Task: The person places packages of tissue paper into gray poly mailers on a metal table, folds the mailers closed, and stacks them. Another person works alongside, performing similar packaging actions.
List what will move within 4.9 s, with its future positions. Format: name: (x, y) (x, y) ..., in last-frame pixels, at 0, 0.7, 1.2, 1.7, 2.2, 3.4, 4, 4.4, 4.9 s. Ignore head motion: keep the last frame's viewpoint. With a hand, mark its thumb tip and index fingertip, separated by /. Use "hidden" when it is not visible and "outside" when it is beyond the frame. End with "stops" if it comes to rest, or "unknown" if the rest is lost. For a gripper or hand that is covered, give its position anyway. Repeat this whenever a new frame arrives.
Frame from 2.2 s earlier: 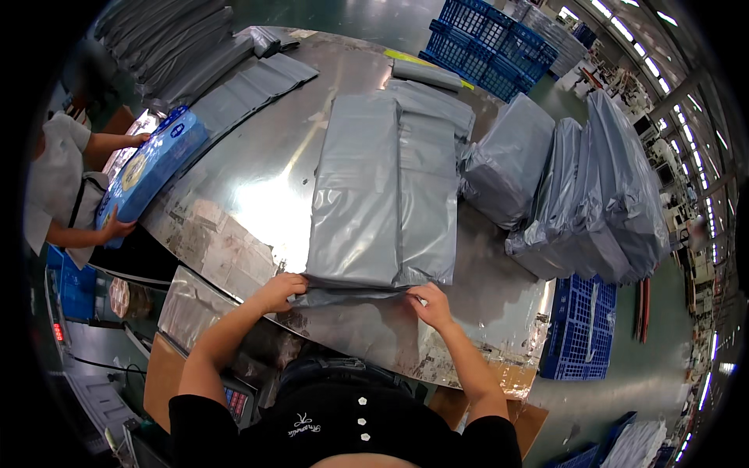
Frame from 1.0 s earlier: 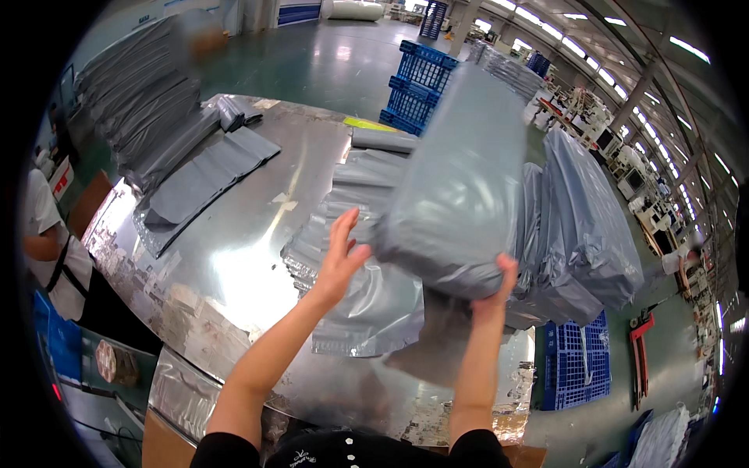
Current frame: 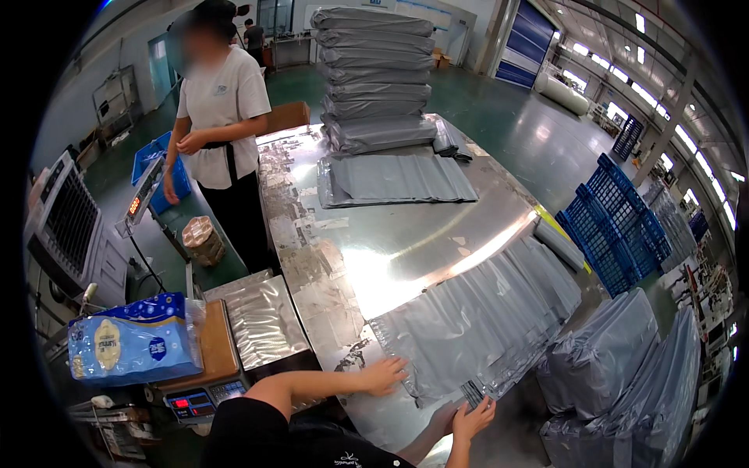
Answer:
left hand: (394, 390)/(407, 373) (292, 306)/(300, 288) (280, 292)/(281, 283) (371, 397)/(386, 380) (374, 406)/(391, 384) (366, 408)/(386, 385) stops
right hand: (465, 407)/(488, 399) (451, 417)/(471, 411) stops

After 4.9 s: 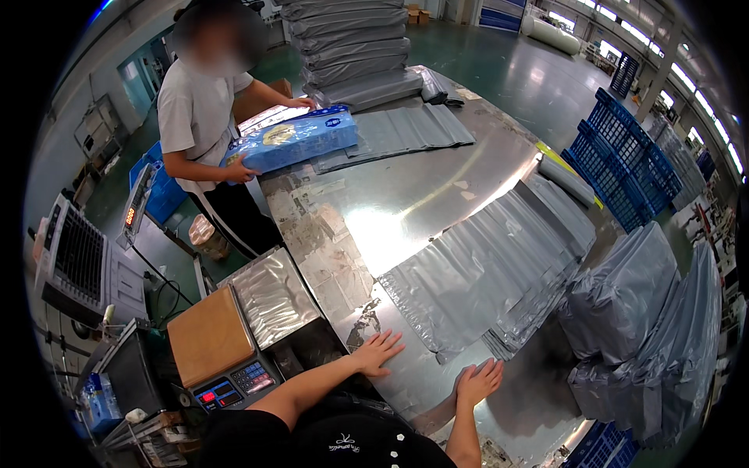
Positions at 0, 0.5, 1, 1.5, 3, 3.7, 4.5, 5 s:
blue Manhua tissue package: (101, 401) (101, 401) (101, 401) (101, 401) (166, 311) (222, 317) (256, 275) (348, 299)

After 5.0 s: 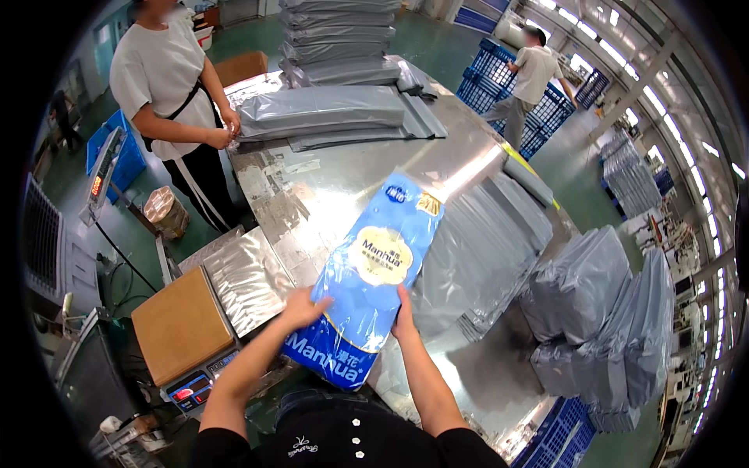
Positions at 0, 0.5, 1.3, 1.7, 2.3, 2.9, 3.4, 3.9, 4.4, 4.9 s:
gray poly mailer: (468, 252) (468, 252) (466, 260) (476, 264) (473, 260) (518, 245) (582, 195) (519, 238) (469, 286) (459, 264)
blue Manhua tissue package: (369, 278) (448, 373) (434, 420) (418, 404) (441, 399) (496, 370) (588, 367) (479, 379) (449, 377) hidden
left hand: (330, 304)/(322, 290) (396, 281)/(396, 280) (407, 289)/(410, 288) (434, 290)/(441, 286) (424, 294)/(411, 291) (495, 281)/(469, 263) (531, 262)/(524, 201) (436, 314)/(433, 282) (396, 364)/(397, 343) (389, 323)/(376, 318)
right hand: (400, 286)/(388, 282) (500, 388)/(486, 376) outside/(453, 466) (461, 435)/(448, 426) (469, 433)/(457, 427) (510, 412)/(513, 384) (624, 336)/(662, 309) (463, 375)/(500, 357) (437, 384)/(491, 368) (461, 359)/(465, 360)

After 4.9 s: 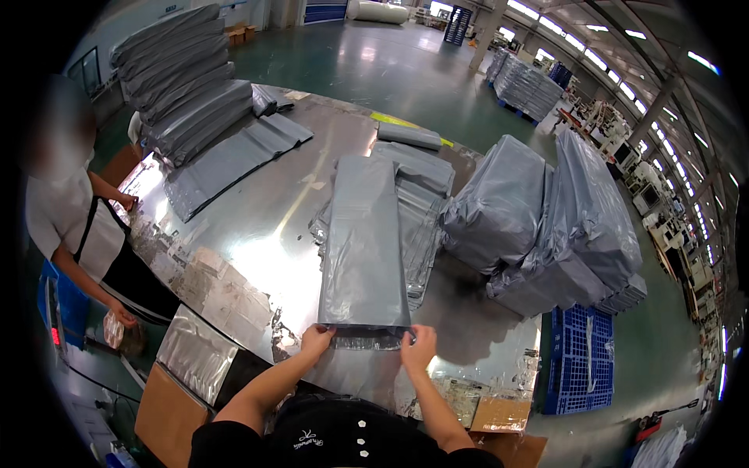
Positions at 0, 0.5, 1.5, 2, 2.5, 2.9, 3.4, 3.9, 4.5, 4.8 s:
gray poly mailer: (365, 246) (376, 246) (351, 253) (355, 258) (353, 246) (355, 247) (346, 272) (353, 249) (522, 187) (522, 199)
left hand: (333, 329)/(321, 330) (338, 335)/(335, 340) (303, 350)/(307, 349) (287, 346)/(289, 335) (299, 335)/(307, 332) (297, 339)/(302, 333) (297, 343)/(299, 348) (319, 309)/(315, 294) (494, 216)/(497, 175) (507, 229)/(532, 205)
right hand: (411, 331)/(414, 330) (356, 329)/(355, 318) (301, 345)/(301, 339) (487, 395)/(491, 395) (404, 338)/(393, 331) (414, 338)/(410, 331) (392, 346)/(393, 349) (393, 306)/(390, 293) (583, 240)/(603, 231) (581, 212)/(598, 202)

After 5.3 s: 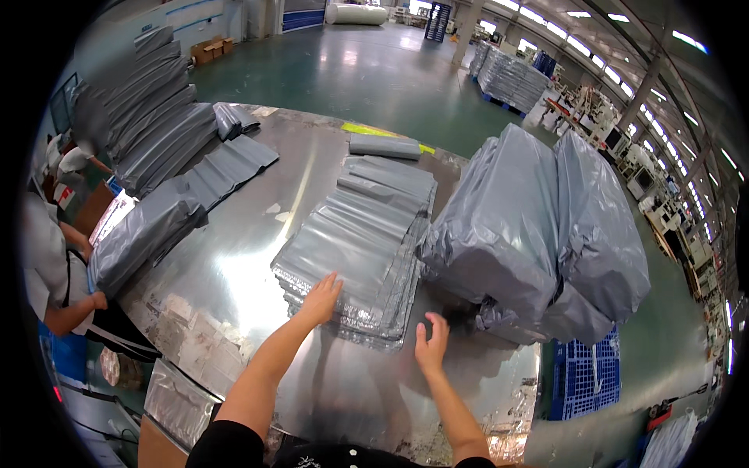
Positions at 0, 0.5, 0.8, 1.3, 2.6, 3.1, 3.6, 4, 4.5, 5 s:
gray poly mailer: (349, 248) (340, 261) (301, 284) stops
left hand: (330, 306)/(341, 283) (347, 358)/(350, 338) (318, 393)/(318, 387) (294, 430)/(292, 428) (296, 420)/(295, 417) outside/(129, 458) unknown
right hand: (422, 324)/(431, 316) (401, 328)/(408, 328) (404, 382)/(410, 384) (332, 378)/(337, 379) (329, 373)/(335, 370) (334, 368)/(343, 360) (327, 376)/(333, 377) stops

